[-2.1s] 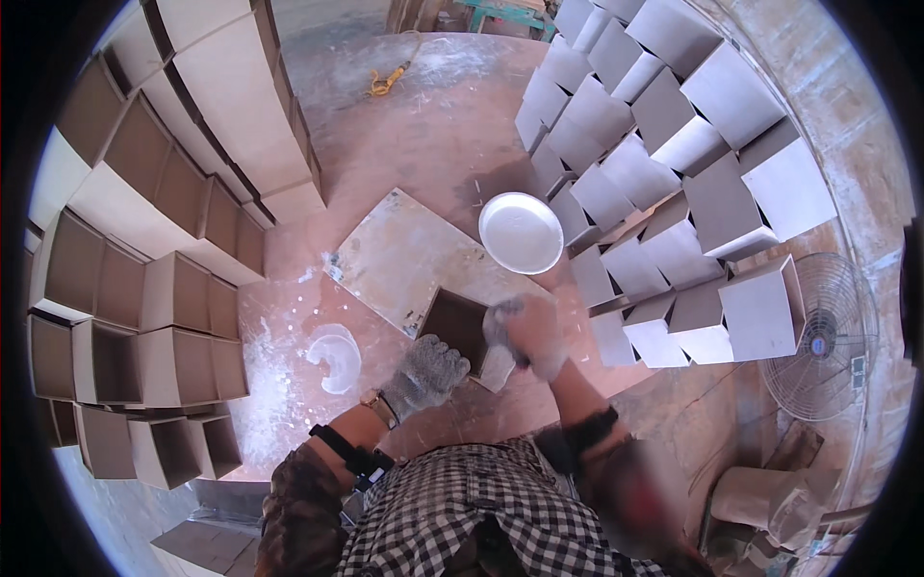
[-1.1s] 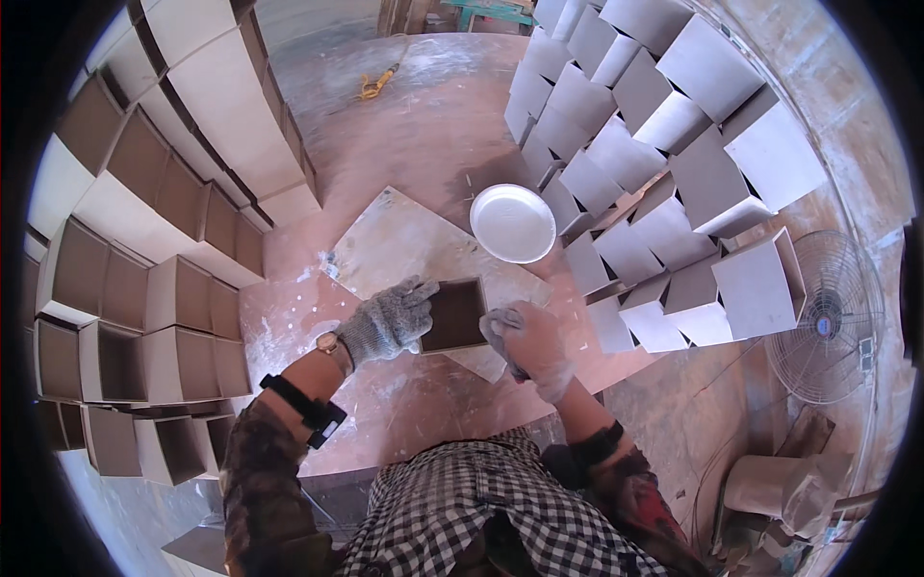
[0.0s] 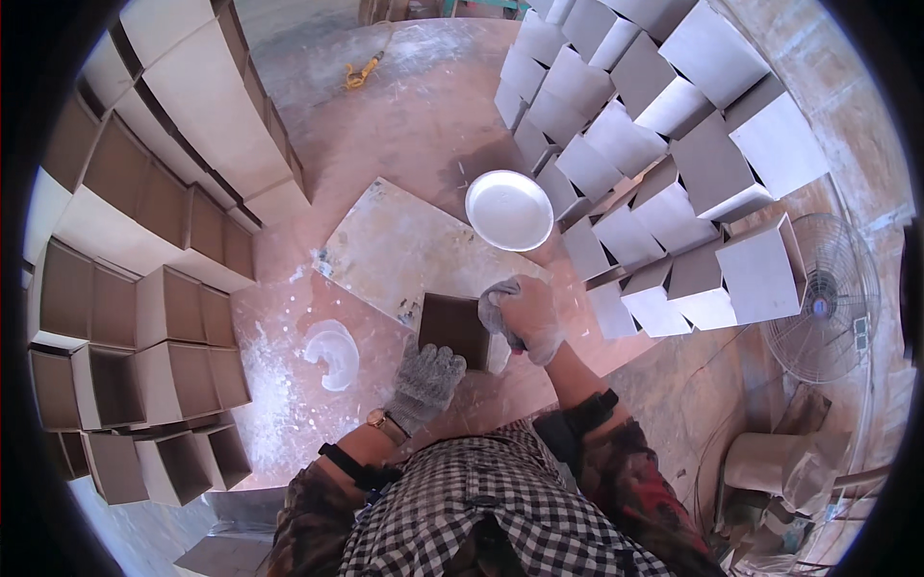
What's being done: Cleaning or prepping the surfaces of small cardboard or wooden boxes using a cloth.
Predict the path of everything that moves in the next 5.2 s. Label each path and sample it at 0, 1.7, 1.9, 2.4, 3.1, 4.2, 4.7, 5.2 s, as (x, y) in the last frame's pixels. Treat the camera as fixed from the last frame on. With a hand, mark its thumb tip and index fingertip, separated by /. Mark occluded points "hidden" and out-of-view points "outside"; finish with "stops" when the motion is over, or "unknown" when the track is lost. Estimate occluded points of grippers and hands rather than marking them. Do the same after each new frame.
small open brown wooden box: (461, 333) (472, 334) (473, 331) (468, 334) (447, 316) (452, 335) (446, 351) (452, 352)
gray wiping cloth: (495, 307) (518, 329) (496, 377) (509, 408) (488, 343) (500, 340) stops
left hand: (453, 376)/(453, 368) (456, 377)/(454, 370) (457, 379)/(453, 371) (421, 320)/(447, 302) (454, 367)/(449, 357) (438, 375)/(439, 367) (445, 398)/(437, 384) (473, 399)/(463, 380)
right hand: (495, 298)/(505, 300) (519, 323)/(515, 332) (500, 363)/(500, 362) (511, 392)/(508, 385) (496, 329)/(497, 322) (496, 327)/(490, 327) (489, 333)/(491, 326) (492, 338)/(496, 320)

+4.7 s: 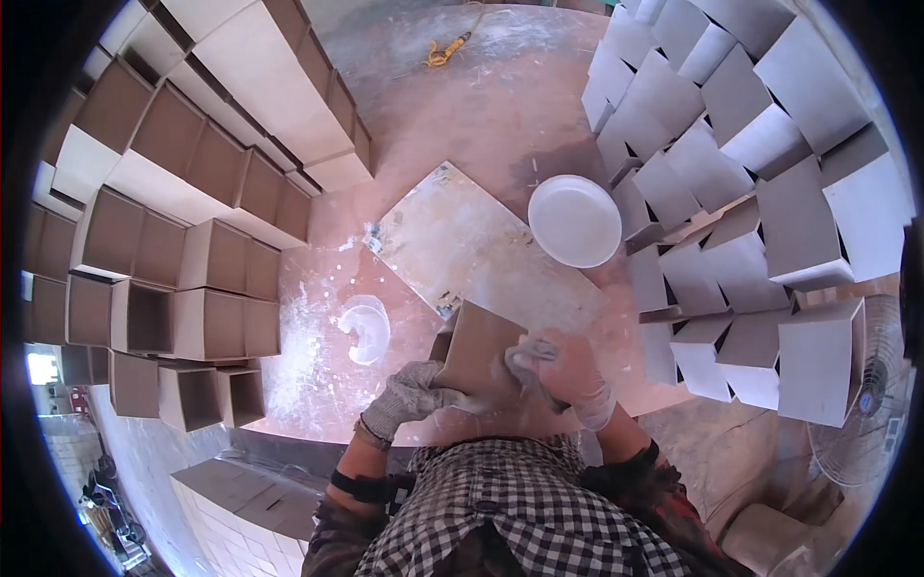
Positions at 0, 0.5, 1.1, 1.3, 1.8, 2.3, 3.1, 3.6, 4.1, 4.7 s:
gray wiping cloth: (528, 364) (529, 357) (519, 382) (539, 316) (521, 348) (514, 400) (489, 394) (497, 396) (489, 410) (512, 415)
left hand: (462, 401)/(460, 383) (487, 410)/(486, 387) (489, 406)/(487, 387) (493, 409)/(491, 390) (495, 412)/(494, 396) (495, 410)/(494, 392) (499, 410)/(496, 394) (501, 413)/(500, 395) (498, 416)/(506, 396) (494, 401)/(493, 381)
right hand: (522, 349)/(528, 341) (524, 355)/(533, 337) (513, 369)/(521, 359) (530, 316)/(538, 314) (516, 334)/(520, 324) (505, 376)/(513, 366) (479, 372)/(484, 360) (483, 384)/(486, 365) (485, 405)/(483, 387) (507, 404)/(509, 393)

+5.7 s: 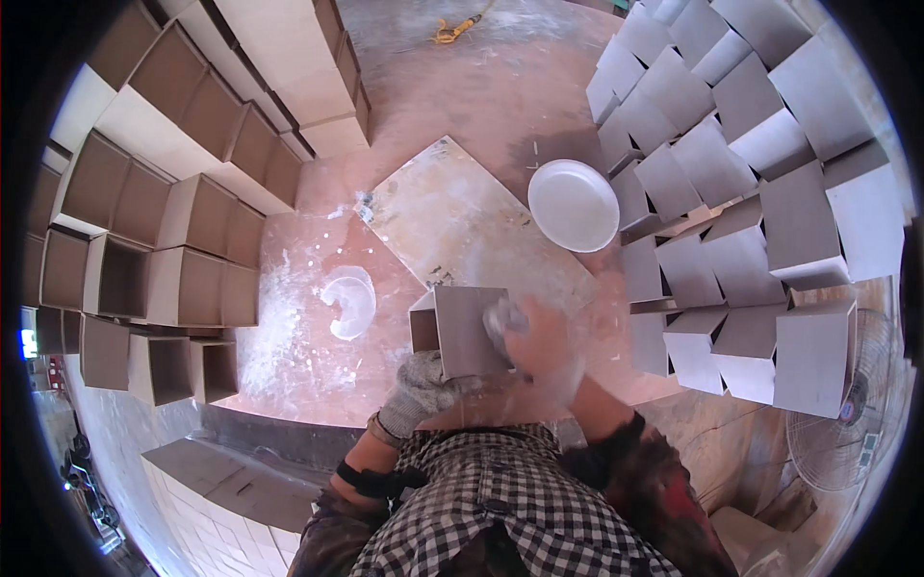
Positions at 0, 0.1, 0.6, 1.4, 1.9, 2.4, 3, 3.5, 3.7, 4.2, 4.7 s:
small open brown wooden box: (462, 333) (464, 334) (471, 343) (473, 348) (472, 347) (460, 351) (467, 334) (462, 337) (430, 339) (417, 357) (479, 326)
gray wiping cloth: (502, 325) (503, 371) (528, 398) (508, 302) (495, 290) (468, 321) (505, 376) (567, 297) (578, 332) (559, 365) (510, 326)
left hand: (477, 382)/(474, 364) (477, 384)/(474, 367) (482, 396)/(479, 377) (486, 398)/(491, 380) (487, 402)/(488, 380) (487, 398)/(491, 379) (474, 388)/(476, 368) (465, 393)/(466, 375) (441, 399)/(435, 379) (420, 376)/(432, 347) (485, 295)/(497, 290)
right hand: (502, 316)/(513, 305) (501, 356)/(508, 341) (527, 392)/(529, 371) (508, 306)/(512, 292) (484, 296)/(490, 280) (465, 326)/(468, 309) (507, 371)/(505, 352) (573, 271)/(570, 269) (585, 306)/(578, 313) (560, 342)/(553, 341) (510, 323)/(516, 317)

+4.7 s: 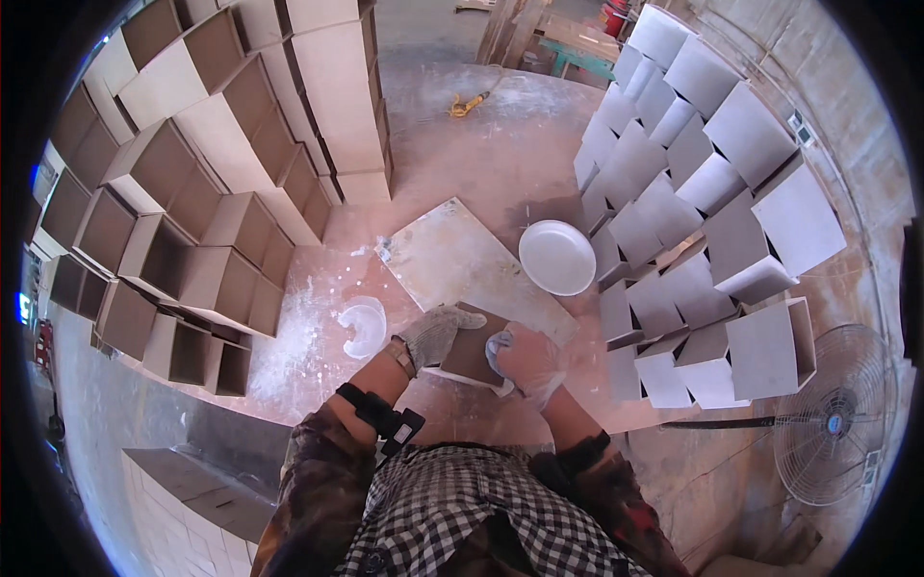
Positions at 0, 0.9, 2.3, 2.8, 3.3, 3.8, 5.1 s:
gray wiping cloth: (498, 349) (522, 326) (558, 316) (560, 280) (573, 285) (550, 340) (505, 350)
left hand: (478, 322)/(488, 321) (479, 390)/(480, 364) (475, 397)/(475, 376) (475, 400)/(470, 382) (476, 400)/(474, 383) stops
right hand: (498, 345)/(503, 343) (515, 342)/(523, 321) (550, 313)/(554, 305) (560, 273)/(565, 268) (573, 274)/(575, 271) (546, 334)/(547, 325) (511, 357)/(516, 329)

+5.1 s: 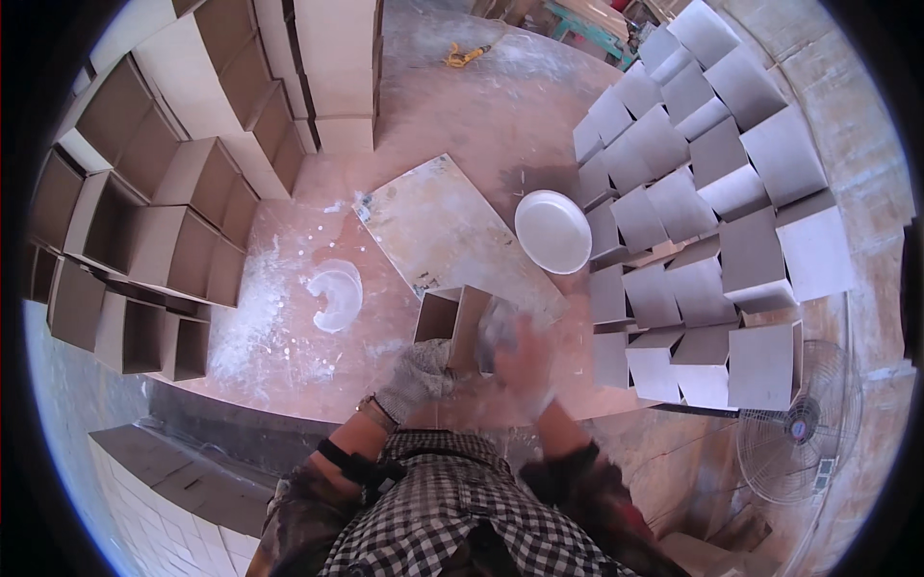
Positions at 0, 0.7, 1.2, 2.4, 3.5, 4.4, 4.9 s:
gray wiping cloth: (497, 329) (493, 288) (495, 291) (522, 301) (453, 351) (469, 286) (497, 298)
right hand: (502, 337)/(509, 307) (492, 301)/(497, 278) (499, 308)/(500, 282) (527, 306)/(535, 291) (457, 357)/(451, 331) (479, 295)/(470, 271) (502, 308)/(500, 287)

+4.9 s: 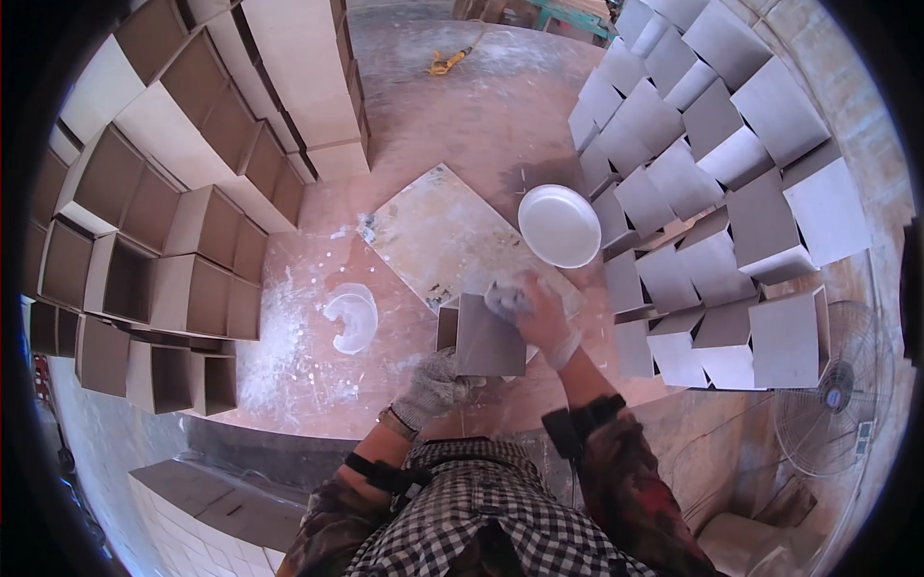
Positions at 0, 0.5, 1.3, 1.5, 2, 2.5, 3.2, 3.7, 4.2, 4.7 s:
small open brown wooden box: (481, 336) (482, 336) (482, 332) (482, 332) (481, 335) (469, 332) (447, 356) (449, 357) (452, 355) (449, 347)
gray wiping cloth: (505, 301) (512, 299) (457, 379) (496, 365) (499, 369) (548, 356) (466, 390) (462, 396) (447, 417) (438, 389)
left hand: (485, 390)/(484, 369) (479, 382)/(480, 362) (480, 395)/(473, 375) (484, 394)/(477, 373) (480, 381)/(479, 365) (461, 378)/(467, 366) (448, 400)/(447, 387) (445, 409)/(448, 391) (452, 405)/(451, 388) (445, 393)/(445, 368)
right hand: (512, 311)/(507, 290) (513, 304)/(512, 280) (469, 393)/(454, 367) (489, 390)/(482, 364) (497, 384)/(499, 355) (546, 362)/(552, 337) (478, 406)/(464, 397) (480, 406)/(469, 396) (463, 422)/(457, 414) (452, 400)/(444, 390)

